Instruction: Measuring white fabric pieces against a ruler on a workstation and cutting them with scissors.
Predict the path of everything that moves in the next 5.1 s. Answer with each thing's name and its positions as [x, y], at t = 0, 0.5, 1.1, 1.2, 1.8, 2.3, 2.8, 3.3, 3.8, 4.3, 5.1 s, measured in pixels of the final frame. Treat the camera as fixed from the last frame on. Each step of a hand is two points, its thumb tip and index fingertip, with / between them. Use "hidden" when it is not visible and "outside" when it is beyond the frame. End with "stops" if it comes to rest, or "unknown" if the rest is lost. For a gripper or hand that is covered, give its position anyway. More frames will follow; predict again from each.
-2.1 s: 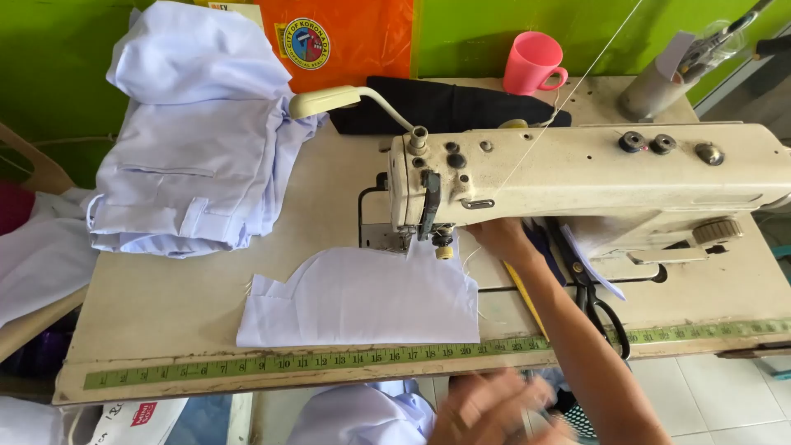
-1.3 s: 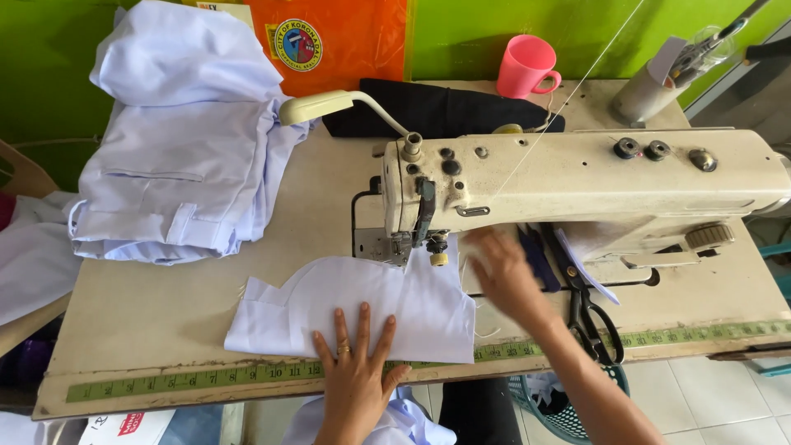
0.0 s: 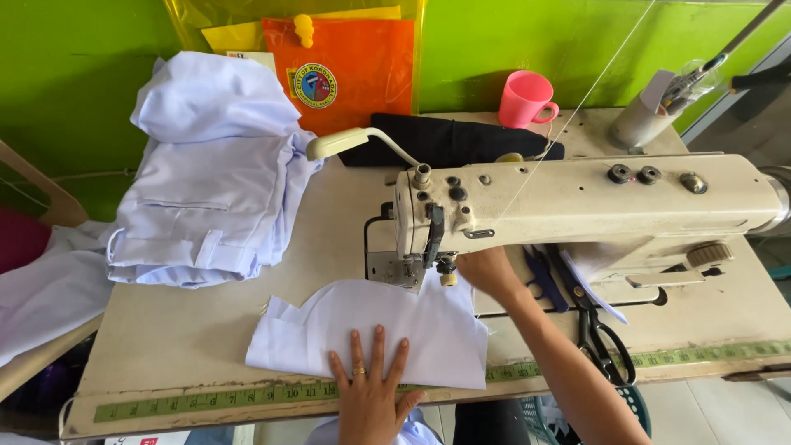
white fabric piece with curved edge: [373, 331] [367, 335] [358, 330] [363, 331] [374, 331] [384, 333] [383, 328] [383, 325] [399, 330] [426, 317] [415, 341]
left hand: [426, 393]/[405, 339] [425, 393]/[403, 340] [425, 385]/[400, 337] [425, 377]/[406, 339] [372, 368]/[349, 330] [373, 369]/[352, 328] [373, 368]/[350, 329] [308, 352]/[288, 333] [323, 341]/[308, 346] [456, 349]/[448, 347] [359, 353]/[355, 363]
right hand: [450, 264]/[467, 274] [435, 272]/[466, 275] [438, 361]/[433, 324] [425, 370]/[421, 327] [441, 355]/[428, 322] [528, 376]/[519, 357] [470, 348]/[467, 320] [459, 349]/[463, 316] [461, 352]/[465, 318] [464, 353]/[468, 319] [460, 354]/[462, 329]

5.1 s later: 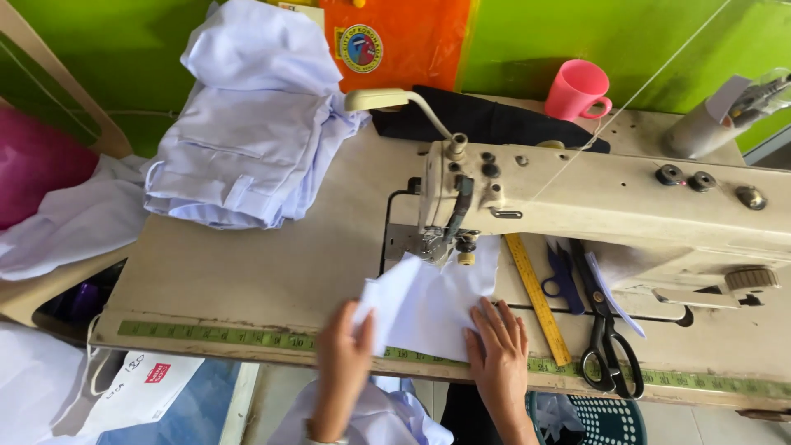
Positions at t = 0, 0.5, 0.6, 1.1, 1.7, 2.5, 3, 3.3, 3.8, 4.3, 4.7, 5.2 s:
white fabric piece with curved edge: [426, 309] [379, 334] [365, 340] [255, 313] [224, 269] [229, 270] [214, 269] [204, 277] [277, 311] hidden hidden hidden
white fabric scrap with pointed ends: [77, 220] [77, 220] [77, 220] [77, 220] [77, 220] [80, 215] [108, 216] outside [200, 233] [379, 304] [394, 308] [400, 305]
left hand: [369, 313]/[364, 322] [300, 321]/[296, 324] [305, 328]/[301, 329] [123, 352]/[147, 331] [99, 233]/[97, 222] [80, 243]/[84, 243] [91, 262]/[96, 263] outside [159, 283]/[157, 284] [314, 407]/[317, 404] [258, 377]/[259, 371] outside/[426, 428]
right hand: [468, 333]/[473, 309] [466, 364]/[465, 364] [438, 356]/[434, 360] [264, 305]/[237, 306] [221, 300]/[208, 278] [222, 302]/[216, 279] [210, 299]/[197, 275] [200, 305]/[188, 281] [294, 305]/[284, 294] [405, 348]/[400, 332] [433, 355]/[451, 307] outside/[459, 444]

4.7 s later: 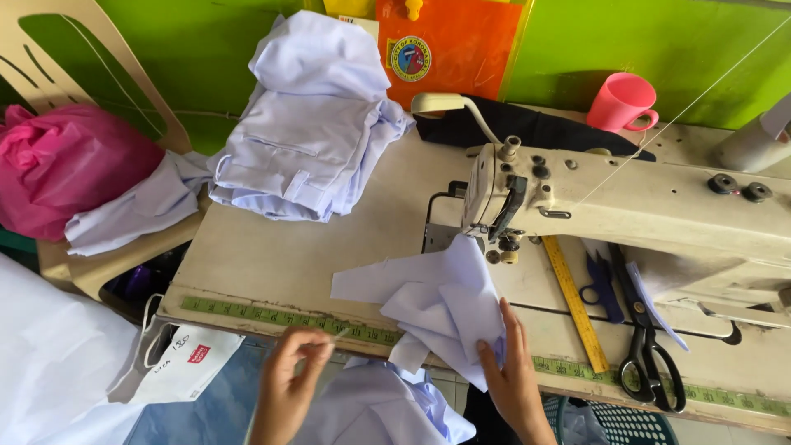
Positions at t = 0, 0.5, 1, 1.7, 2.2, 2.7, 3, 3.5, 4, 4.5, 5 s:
wide white fabric piece: [136, 208] [136, 208] [136, 208] [136, 208] [136, 208] [136, 208] [136, 208] [136, 208] [136, 208] [143, 196] [109, 153]
large crumpled white cloth: [377, 408] [377, 408] [377, 408] [377, 408] [377, 408] outside outside [384, 428] hidden hidden hidden
left hand: [328, 348]/[328, 344] [465, 437]/[482, 408] [416, 390]/[406, 384] [424, 444]/[426, 432] outside/[321, 433] outside outside outside [141, 325]/[150, 319] [189, 203]/[183, 181] [66, 121]/[55, 113]
right hand: [484, 346]/[502, 302] [509, 437]/[504, 436] [602, 443]/[618, 440] [566, 433]/[563, 430] [516, 443]/[507, 420] outside outside/[514, 440] [394, 443]/[377, 420] [240, 296]/[232, 277] [217, 278]/[212, 258] [218, 277]/[212, 257]

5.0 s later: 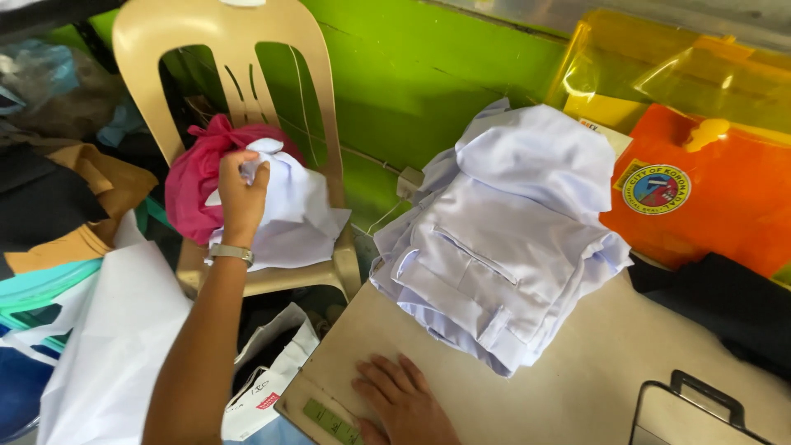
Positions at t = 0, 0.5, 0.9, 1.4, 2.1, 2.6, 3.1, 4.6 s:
white fabric scrap with pointed ends: outside outside outside [581, 373] [533, 320] stops
wide white fabric piece: [282, 200] [283, 390] outside hidden outside outside outside outside
left hand: [263, 165]/[256, 156] [280, 294]/[302, 264] outside unknown
right hand: [354, 416]/[354, 384] outside/[401, 378] outside outside/[703, 433] outside outside outside outside

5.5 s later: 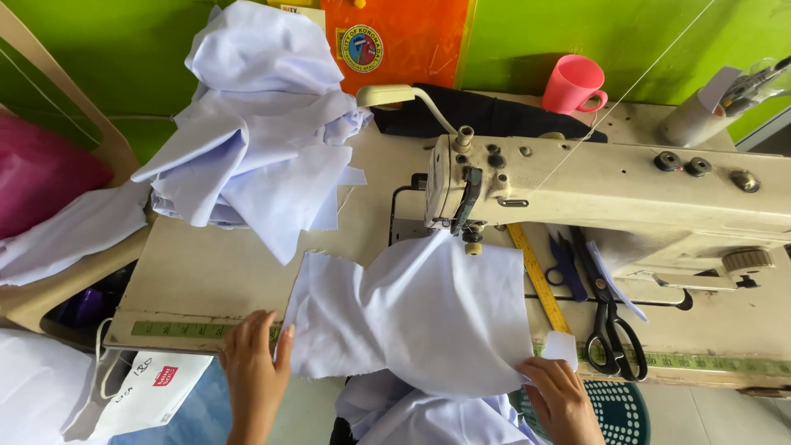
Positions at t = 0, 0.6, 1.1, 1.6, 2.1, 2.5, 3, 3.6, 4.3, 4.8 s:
white fabric scrap with pointed ends: [253, 171] [253, 171] [253, 171] [253, 171] [253, 171] [253, 171] [253, 171] [253, 171] [244, 154] [249, 166]
wide white fabric piece: [414, 311] [401, 309] [431, 306] [454, 310] [461, 315] [460, 315] [462, 312] [426, 306] [371, 286] [366, 275]
left hand: [290, 334]/[277, 317] [263, 319]/[272, 302] [351, 331]/[359, 299] [487, 350]/[504, 327] [389, 334]/[394, 314] [403, 323]/[392, 290] [420, 328]/[425, 303] [392, 329]/[404, 290] [292, 201]/[285, 168] [323, 285]/[324, 270]
right hand: [527, 386]/[519, 367] [491, 380]/[493, 346] [478, 360]/[470, 333] [507, 331]/[518, 306] [516, 330]/[533, 296] [517, 334]/[521, 301] [518, 334]/[514, 306] [497, 346]/[493, 325] [334, 293]/[333, 253] [412, 293]/[395, 281]

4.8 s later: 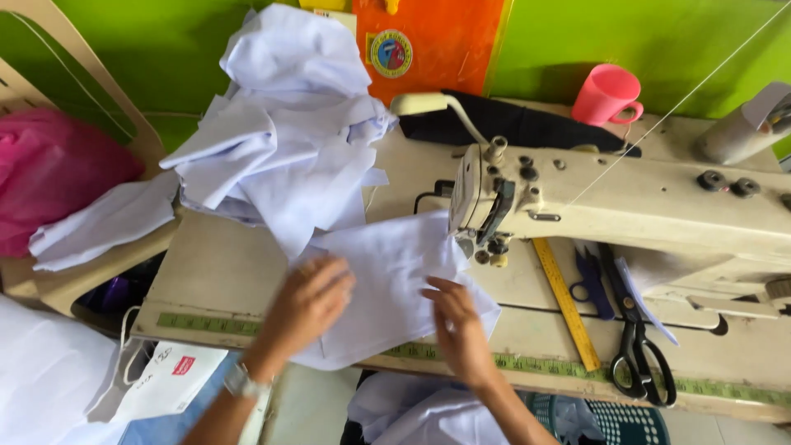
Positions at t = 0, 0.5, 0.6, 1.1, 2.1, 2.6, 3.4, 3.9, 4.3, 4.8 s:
wide white fabric piece: [389, 284] [395, 289] [395, 289] [394, 290] [390, 296] [370, 304] [363, 306] [365, 308] [369, 303] [365, 309]
yellow ruler: [565, 300] [565, 300] [565, 300] [565, 300] [562, 302] [565, 303] [397, 321] [404, 335] stops
left hand: [346, 292]/[349, 277] [371, 344]/[381, 352] [370, 342]/[382, 352] [391, 350]/[392, 351] [405, 277]/[395, 244] [378, 293]/[366, 258] [386, 289]/[385, 267] [389, 289]/[385, 267] [389, 288]/[387, 266] [384, 292]/[382, 268]
right hand: [434, 306]/[419, 292] [418, 383]/[403, 363] [417, 377]/[401, 359] [422, 372]/[407, 355] [572, 351]/[584, 327] [588, 349]/[589, 316] [428, 415]/[419, 391] [575, 279]/[574, 271] [558, 258]/[562, 255] [555, 264]/[555, 247]

